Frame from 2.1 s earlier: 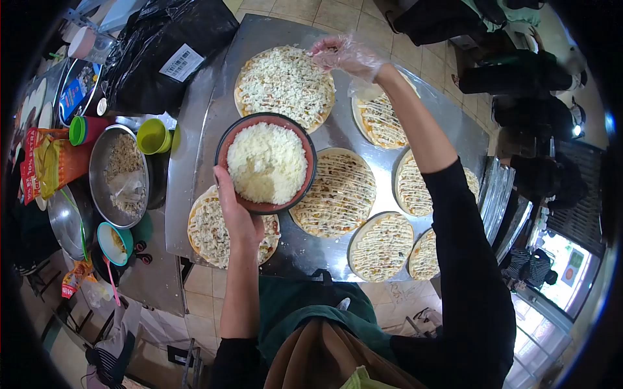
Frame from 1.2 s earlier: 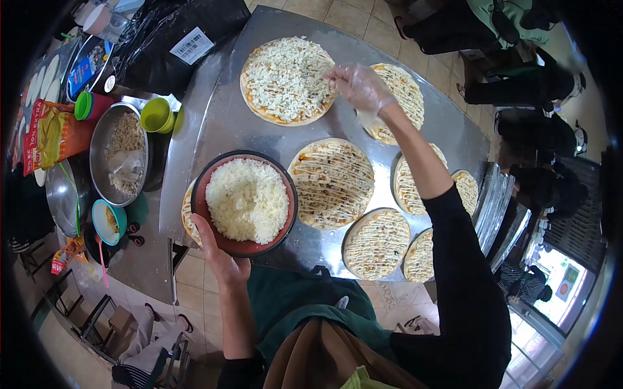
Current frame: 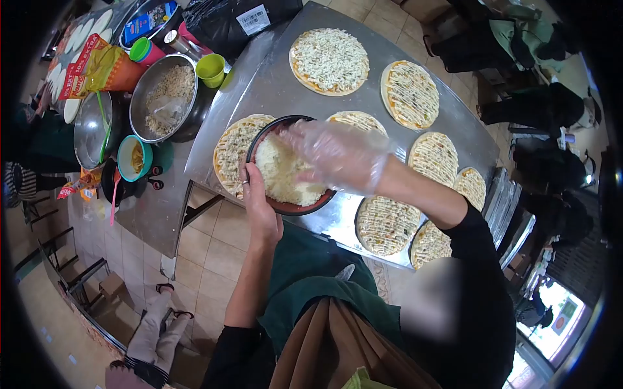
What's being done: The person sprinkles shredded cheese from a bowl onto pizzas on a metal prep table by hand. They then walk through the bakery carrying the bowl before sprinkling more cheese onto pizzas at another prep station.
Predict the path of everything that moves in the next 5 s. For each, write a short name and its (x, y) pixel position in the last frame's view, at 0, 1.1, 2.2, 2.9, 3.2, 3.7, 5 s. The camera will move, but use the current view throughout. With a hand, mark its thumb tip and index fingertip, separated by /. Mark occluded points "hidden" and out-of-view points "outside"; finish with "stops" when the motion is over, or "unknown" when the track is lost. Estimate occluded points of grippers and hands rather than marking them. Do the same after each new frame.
red and black bowl of shredded cheese: (291, 165) (324, 236) (311, 248) (313, 255) (312, 256) (316, 252) (342, 225)
left hand: (246, 166)/(259, 149) (290, 230)/(299, 214) (274, 258)/(287, 238) (277, 264)/(290, 245) (277, 267)/(290, 246) (280, 262)/(293, 241) (307, 229)/(317, 210)
right hand: (298, 180)/(286, 136) (319, 257)/(312, 239) (376, 154)/(370, 143) (353, 131)/(347, 127) (340, 148)/(335, 143) (366, 157)/(363, 154) (352, 240)/(350, 224)

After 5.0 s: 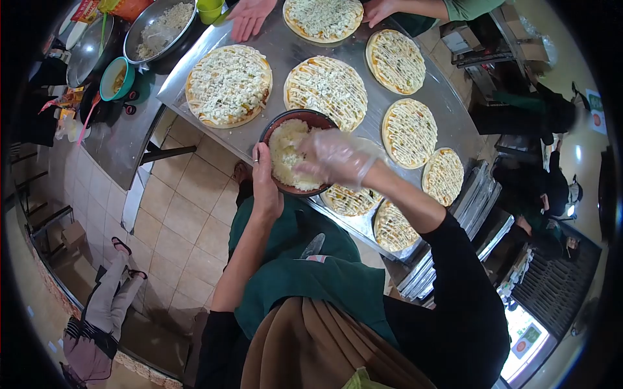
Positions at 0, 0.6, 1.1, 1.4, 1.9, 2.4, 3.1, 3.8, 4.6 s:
red and black bowl of shredded cheese: (298, 153) (308, 151) (279, 167) (271, 174) (271, 177) (275, 178) (277, 178) (281, 172) (289, 161)
left hand: (258, 146)/(274, 135) (268, 142)/(282, 134) (239, 163)/(256, 154) (230, 171)/(249, 160) (229, 174)/(247, 161) (234, 174)/(252, 161) (237, 174)/(255, 162) (241, 169)/(257, 156) (255, 157)/(269, 148)
right hand: (305, 169)/(307, 153) (316, 144)/(310, 139) (349, 82)/(349, 81) (361, 99)/(354, 96) (357, 95)/(352, 92) (363, 98)/(356, 94) (363, 116)/(356, 110) (314, 151)/(313, 148) (291, 170)/(286, 159)

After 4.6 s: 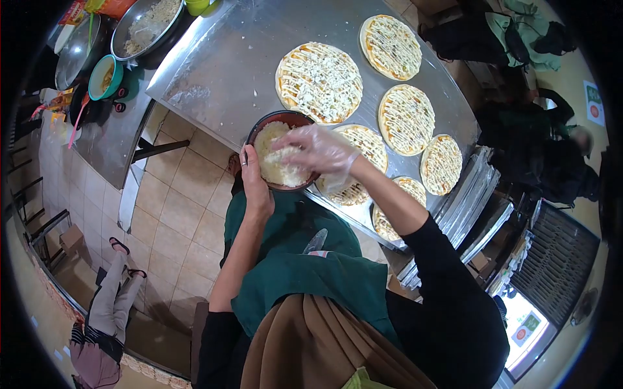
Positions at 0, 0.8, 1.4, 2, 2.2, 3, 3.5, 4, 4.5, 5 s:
red and black bowl of shredded cheese: (283, 151) (252, 169) (247, 175) (243, 172) (244, 170) (259, 147) (270, 139) (264, 133) (236, 159) (227, 165)
left hand: (247, 147)/(261, 138) (212, 172)/(229, 158) (208, 180)/(225, 166) (204, 178)/(221, 163) (203, 174)/(220, 160) (222, 151)/(230, 138) (232, 139)/(243, 129) (222, 133)/(238, 123) (197, 165)/(213, 152) (188, 172)/(206, 159)
right hand: (285, 160)/(280, 148) (321, 103)/(315, 98) (297, 90)/(292, 84) (325, 79)/(322, 75) (320, 79)/(316, 74) (259, 174)/(264, 150) (269, 156)/(268, 142) (294, 86)/(290, 88) (306, 58)/(300, 55) (300, 66)/(294, 63)

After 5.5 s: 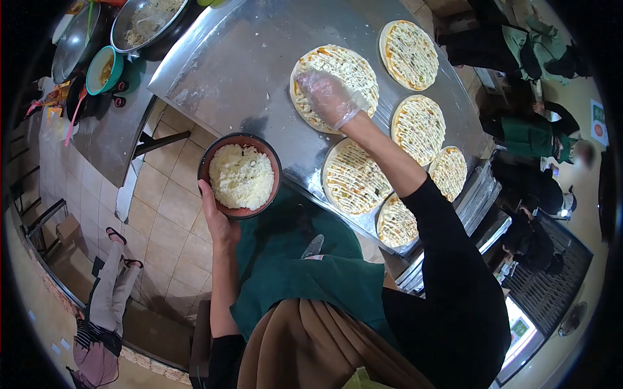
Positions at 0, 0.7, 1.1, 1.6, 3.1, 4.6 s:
red and black bowl of shredded cheese: (239, 175) (247, 173) (251, 171) (274, 158) (269, 161) (273, 163)
right hand: (309, 90)/(300, 80) (328, 49)/(322, 44) (330, 69)/(327, 62) (298, 162)/(301, 148) (372, 74)/(369, 70) (374, 90)/(371, 85)

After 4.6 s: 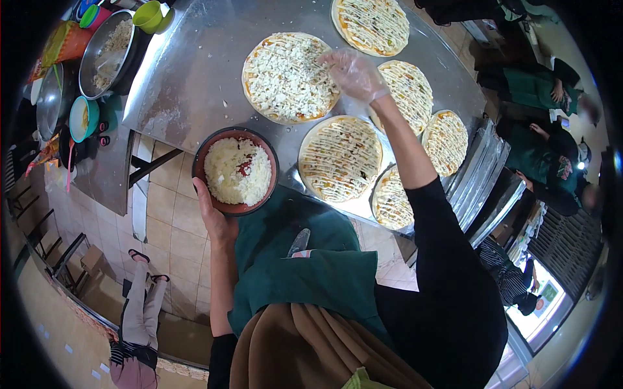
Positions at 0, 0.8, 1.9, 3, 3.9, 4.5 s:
red and black bowl of shredded cheese: (236, 171) (264, 164) (295, 175) (256, 191) (243, 194) (239, 197)
left hand: (193, 181)/(212, 162) (224, 169)/(228, 152) (259, 169)/(268, 154) (216, 194)/(235, 176) (204, 200)/(220, 183) (201, 207)/(217, 188)
right hand: (330, 68)/(326, 63) (264, 189)/(278, 170) (299, 186)/(290, 177) (361, 140)/(356, 130) (333, 99)/(328, 92) (306, 114)/(303, 108)

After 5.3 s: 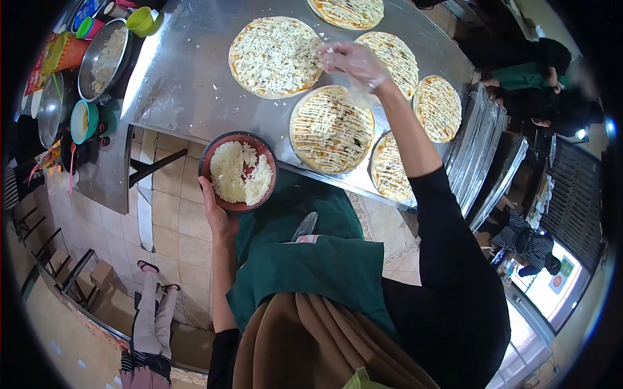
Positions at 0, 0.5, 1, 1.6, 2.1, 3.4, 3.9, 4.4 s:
red and black bowl of shredded cheese: (238, 172) (239, 181) (253, 199) (291, 201) (314, 193) (277, 219) stops
left hand: (199, 179)/(216, 163) (197, 184)/(218, 165) (213, 196)/(227, 176) (256, 195)/(258, 177) (277, 195)/(285, 179) (245, 234)/(252, 213) unknown
right hand: (324, 58)/(322, 55) (349, 120)/(348, 119) (264, 208)/(276, 190) (290, 205)/(289, 193) (338, 189)/(331, 186) (354, 107)/(352, 104) (325, 106)/(321, 101) (316, 123)/(308, 120)

